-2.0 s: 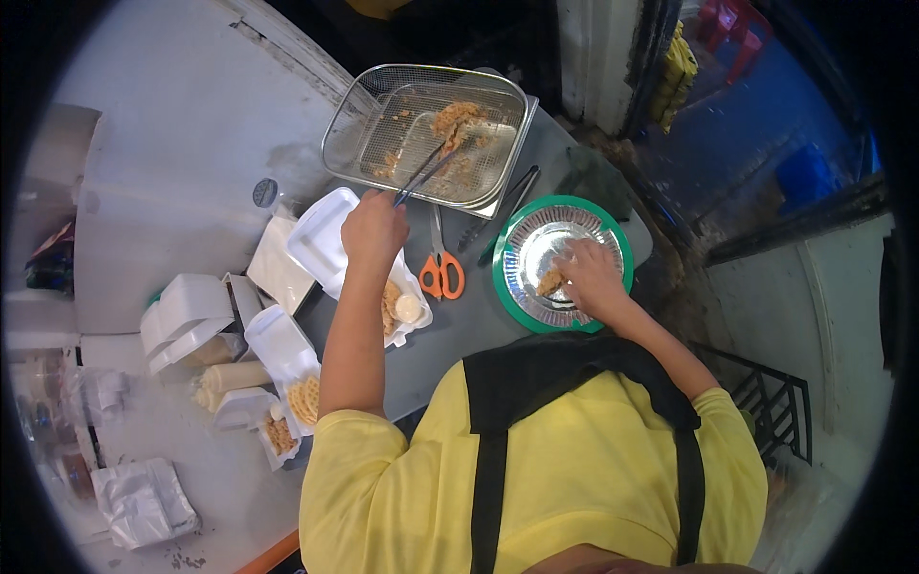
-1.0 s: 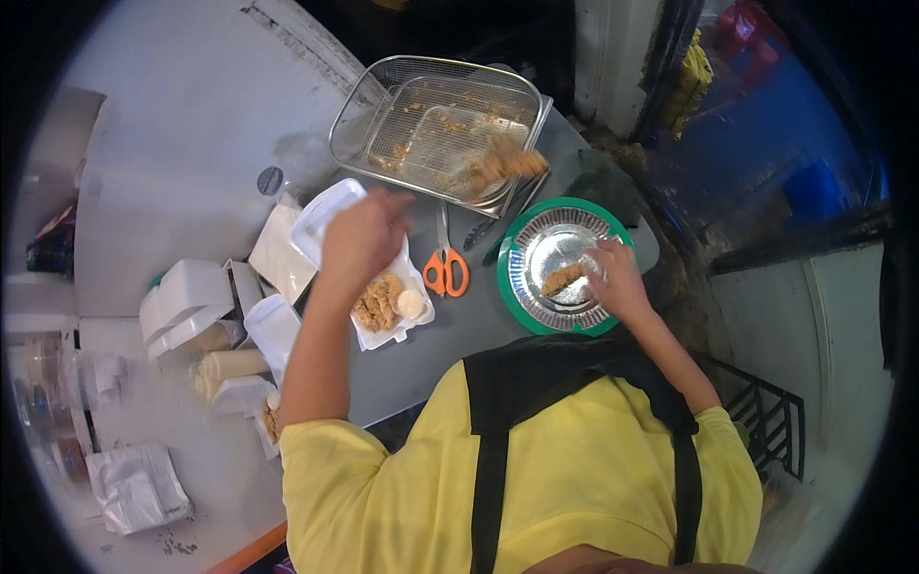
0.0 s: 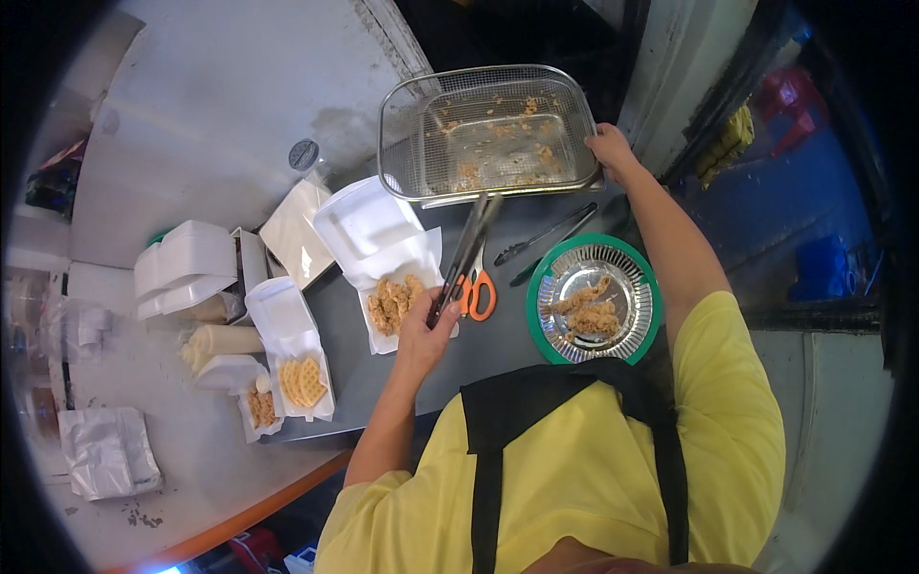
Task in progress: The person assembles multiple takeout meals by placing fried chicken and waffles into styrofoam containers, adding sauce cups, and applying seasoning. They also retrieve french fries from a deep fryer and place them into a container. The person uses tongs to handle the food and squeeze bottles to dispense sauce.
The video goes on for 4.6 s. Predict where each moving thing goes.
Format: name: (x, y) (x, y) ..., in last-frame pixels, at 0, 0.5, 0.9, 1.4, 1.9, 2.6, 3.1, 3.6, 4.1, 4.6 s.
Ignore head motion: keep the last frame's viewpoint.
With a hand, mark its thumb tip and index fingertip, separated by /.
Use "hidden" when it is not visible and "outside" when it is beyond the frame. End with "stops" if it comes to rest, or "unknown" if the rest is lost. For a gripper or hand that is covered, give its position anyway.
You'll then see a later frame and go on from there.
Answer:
metal tongs with black grips: (464, 255) (511, 260) (516, 246) (512, 242) (454, 82) (349, 323) (334, 355) (326, 362) (358, 354) (538, 285)
dark metal tongs: (549, 240) (549, 240) (546, 233) (595, 220) (536, 127) (527, 111) stops
orange-handled scissors: (477, 281) (472, 272) (472, 267) (500, 287) (500, 120) (507, 140) stops
rectangular mesh strainer on a steel pan: (488, 135) (470, 125) stops
large foam clamshell with chicken and sauce cup: (385, 263) (385, 263) (385, 263) (385, 263) (385, 263) (395, 267) (378, 297) (367, 300) (357, 304) (357, 304)
left hand: (459, 307)/(451, 295) (491, 309)/(483, 295) (490, 295)/(475, 283) (497, 328)/(487, 301) (494, 138)/(477, 134) (384, 342)/(384, 349) (369, 373)/(370, 380) (364, 374)/(364, 377) (395, 381)/(387, 389) (528, 332)/(514, 318)
right hand: (586, 139)/(588, 129) (590, 146)/(588, 134) (580, 221)/(558, 212) (656, 203)/(640, 185) (554, 129)/(561, 122) (363, 213)/(345, 197) (340, 232)/(320, 223) (339, 235)/(319, 217) (487, 245)/(476, 214) (632, 309)/(644, 297)

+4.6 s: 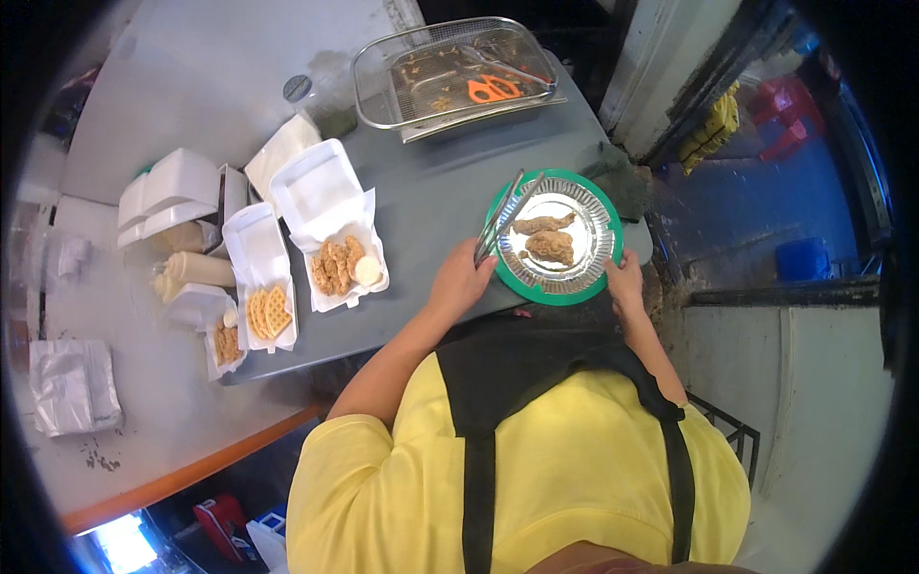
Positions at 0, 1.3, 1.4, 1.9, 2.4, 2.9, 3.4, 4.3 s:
metal tongs with black grips: (507, 215) (737, 153) (747, 149) (761, 120) (833, 168) (874, 238) hidden (874, 371)
green plate with foil liner: (553, 237) (722, 142) (722, 142) hidden hidden hidden hidden hidden
left hand: (495, 260)/(482, 248) (726, 180)/(719, 172) (738, 175)/(732, 169) (752, 127)/(749, 126) (824, 162)/(822, 159) (865, 218)/(868, 219) unknown
right hand: (603, 259)/(615, 250) (757, 268)/(764, 260) (761, 259)/(766, 253) (742, 259)/(738, 269) (760, 284)/(755, 293) (790, 312)/(781, 320) (779, 274)/(768, 277) (783, 280)/(773, 281)

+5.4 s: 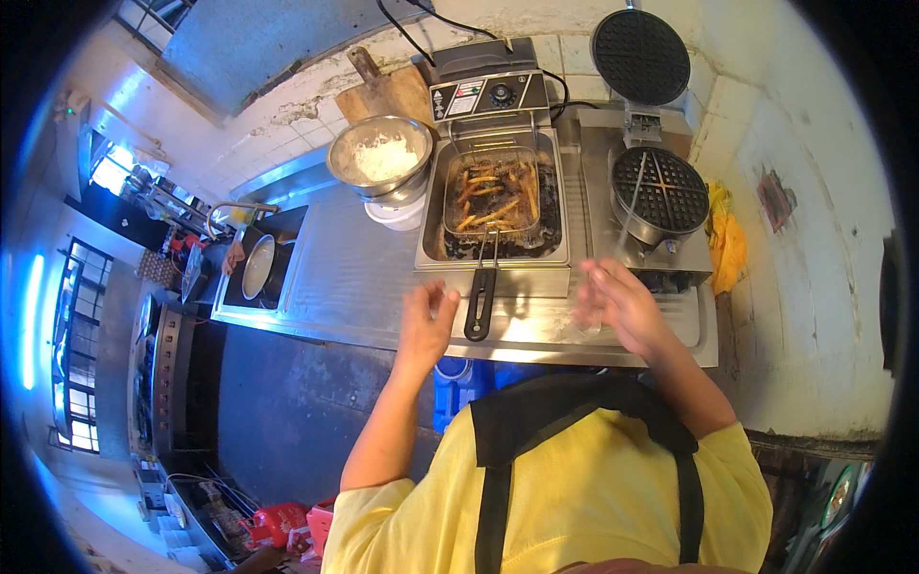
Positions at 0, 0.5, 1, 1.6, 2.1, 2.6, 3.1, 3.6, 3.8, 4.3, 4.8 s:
metal tongs with black grips: (627, 222) (621, 320) (619, 327) (618, 319) (616, 315) (610, 319) (609, 319) (609, 319) (611, 319) (609, 321) (623, 311)
wire fryer basket of french fries: (491, 197) (495, 193) (491, 194) (486, 173) (497, 180) (501, 177) (501, 177) (501, 177) (501, 177) (501, 177) (485, 173)
left hand: (451, 295)/(437, 282) (482, 290)/(490, 290) (482, 290)/(488, 291) (463, 267)/(473, 270) (464, 268)/(469, 271) (491, 102)/(496, 90) (501, 108)/(487, 95) (505, 107)/(482, 100) (506, 108)/(485, 99) (421, 194)/(409, 239) (454, 232)/(479, 236)
right hand: (598, 272)/(584, 267) (642, 363)/(648, 351) (645, 366)/(653, 348) (643, 354)/(649, 328) (639, 347)/(648, 325) (635, 354)/(645, 333) (635, 357)/(646, 334) (634, 358)/(646, 332) (635, 357)/(646, 333) (637, 354)/(646, 335) (648, 338)/(667, 320)

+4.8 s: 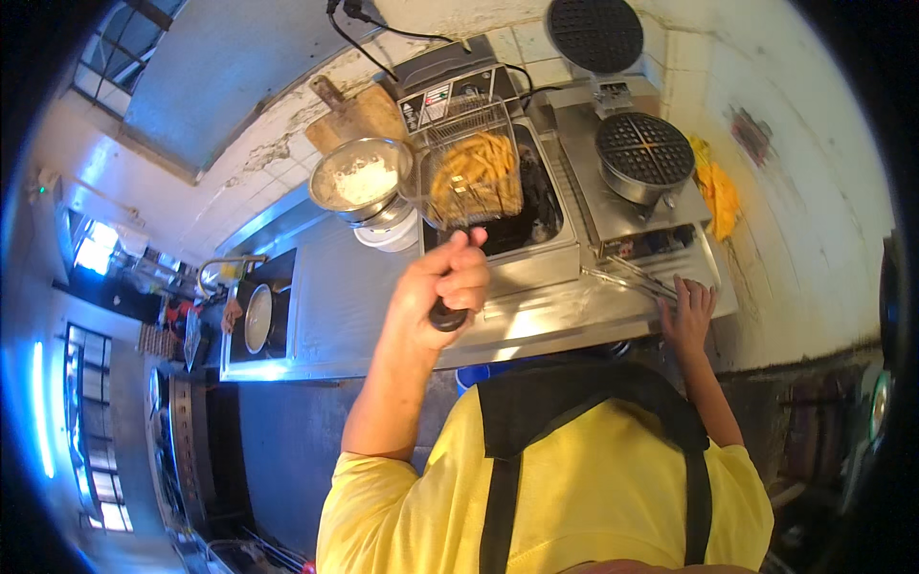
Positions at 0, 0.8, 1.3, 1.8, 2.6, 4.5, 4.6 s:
metal tongs with black grips: (635, 280) (642, 302) stops
wire fryer basket of french fries: (468, 172) (465, 150) (470, 167) (482, 189) (449, 165) (808, 523) (816, 521)
left hand: (454, 232)/(481, 231) (417, 159)/(429, 162) (418, 135)/(412, 132) (430, 185)/(426, 180) (380, 209)/(401, 192) (745, 550)/(746, 545) (761, 542)/(761, 539)
right hand: (665, 300)/(679, 277) (664, 369)/(679, 351) (679, 369)/(688, 349) (671, 360)/(676, 341) (643, 358)/(648, 336) (711, 550)/(724, 543) (714, 555)/(726, 549)

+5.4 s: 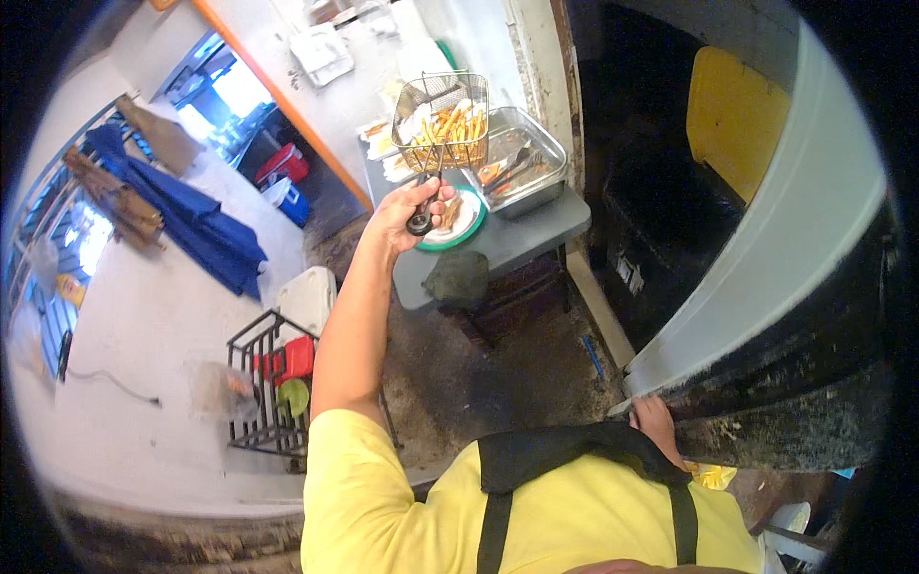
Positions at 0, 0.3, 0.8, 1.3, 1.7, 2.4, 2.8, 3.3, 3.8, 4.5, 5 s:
wire fryer basket of french fries: (444, 126) (465, 121) (487, 136) stops
empty white foam clamshell: hidden hidden hidden hidden hidden hidden hidden (432, 64) (430, 69) (409, 69) (352, 59)
left hand: (434, 181)/(443, 185) (448, 158)/(452, 163) (426, 163)/(429, 166) (338, 239)/(344, 242) (292, 270)/(297, 275) (300, 212)/(301, 215) (330, 171)/(332, 174) (386, 96)/(389, 98) (447, 81)/(447, 86) (422, 73)/(427, 72) (359, 87)/(361, 83)
right hand: (633, 418)/(634, 402) (628, 402)/(633, 385) (536, 257)/(532, 238) (421, 295)/(423, 288) (356, 295)/(370, 303) (371, 125)/(371, 125) (422, 84)/(424, 76) (438, 78)/(442, 69) (437, 84)/(433, 74) (431, 83)/(435, 70) (375, 105)/(374, 85)

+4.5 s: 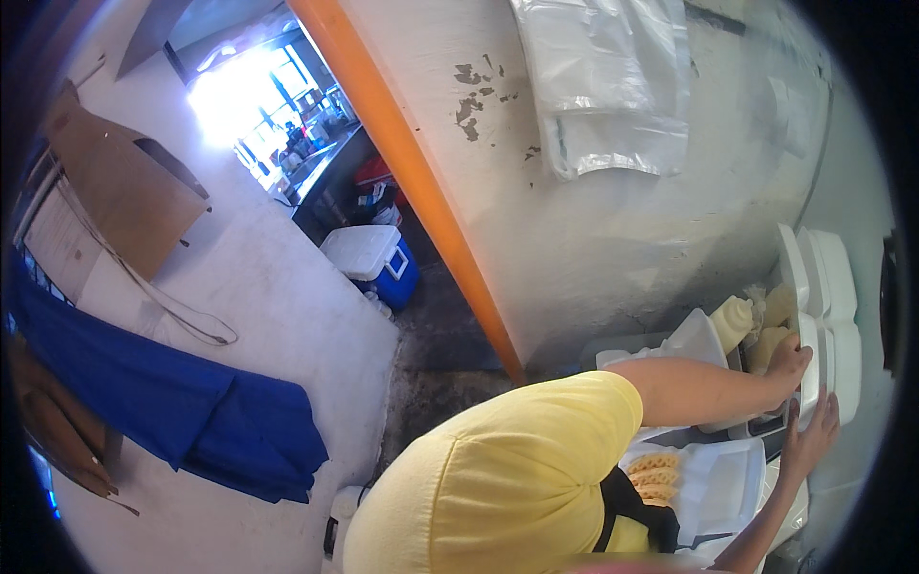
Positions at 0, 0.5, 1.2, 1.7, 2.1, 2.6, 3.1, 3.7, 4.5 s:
empty white foam clamshell: (800, 323) (836, 363) outside outside hidden outside outside outside outside
left hand: (807, 352)/(811, 352) (746, 443)/(761, 426) outside outside outside outside outside (660, 543)/(673, 540) (649, 545)/(662, 530)
right hand: (804, 405)/(829, 385) (719, 488)/(774, 485) outside outside outside outside outside outside outside

